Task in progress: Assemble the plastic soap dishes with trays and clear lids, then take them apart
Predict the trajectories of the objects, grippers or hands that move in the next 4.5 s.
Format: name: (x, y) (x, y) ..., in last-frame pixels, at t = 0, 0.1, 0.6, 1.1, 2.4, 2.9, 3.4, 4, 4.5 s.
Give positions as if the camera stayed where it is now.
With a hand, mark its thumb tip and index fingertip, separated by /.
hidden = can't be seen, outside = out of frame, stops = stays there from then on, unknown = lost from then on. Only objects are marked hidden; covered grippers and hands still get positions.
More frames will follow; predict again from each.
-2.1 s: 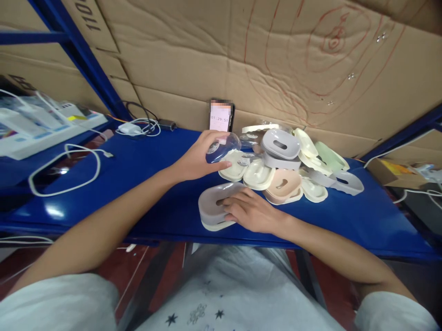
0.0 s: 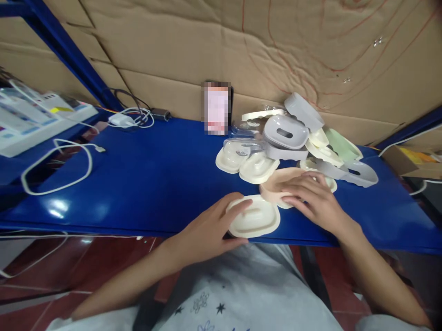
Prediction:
clear plastic lid: (241, 147) (241, 147) (241, 147) (241, 147) (239, 206) (233, 205) (183, 175) (174, 166) (174, 166)
cream oval tray: (253, 216) (251, 219) (244, 233) hidden hidden hidden hidden hidden hidden
pink soap dish: (284, 187) (271, 192) (247, 210) (242, 211) (241, 212) (235, 211) (184, 181) (176, 172) (176, 172)
cream oval tray: (288, 191) (288, 191) (288, 191) (288, 191) (288, 191) (288, 191) (288, 190) (268, 207) (258, 210)
left hand: (243, 239)/(252, 202) (242, 239)/(247, 196) (241, 245)/(246, 219) (233, 238)/(243, 216) (231, 231)/(234, 203) (230, 230)/(226, 200) (182, 196)/(174, 170) (255, 236)/(258, 219) (218, 137)/(210, 116)
right hand: (284, 200)/(277, 192) (273, 211)/(267, 203) (258, 236)/(241, 230) (250, 238)/(234, 228) (263, 228)/(247, 219) (256, 224)/(240, 210) (281, 213)/(277, 190) (287, 168)/(282, 157) (282, 173)/(276, 162)

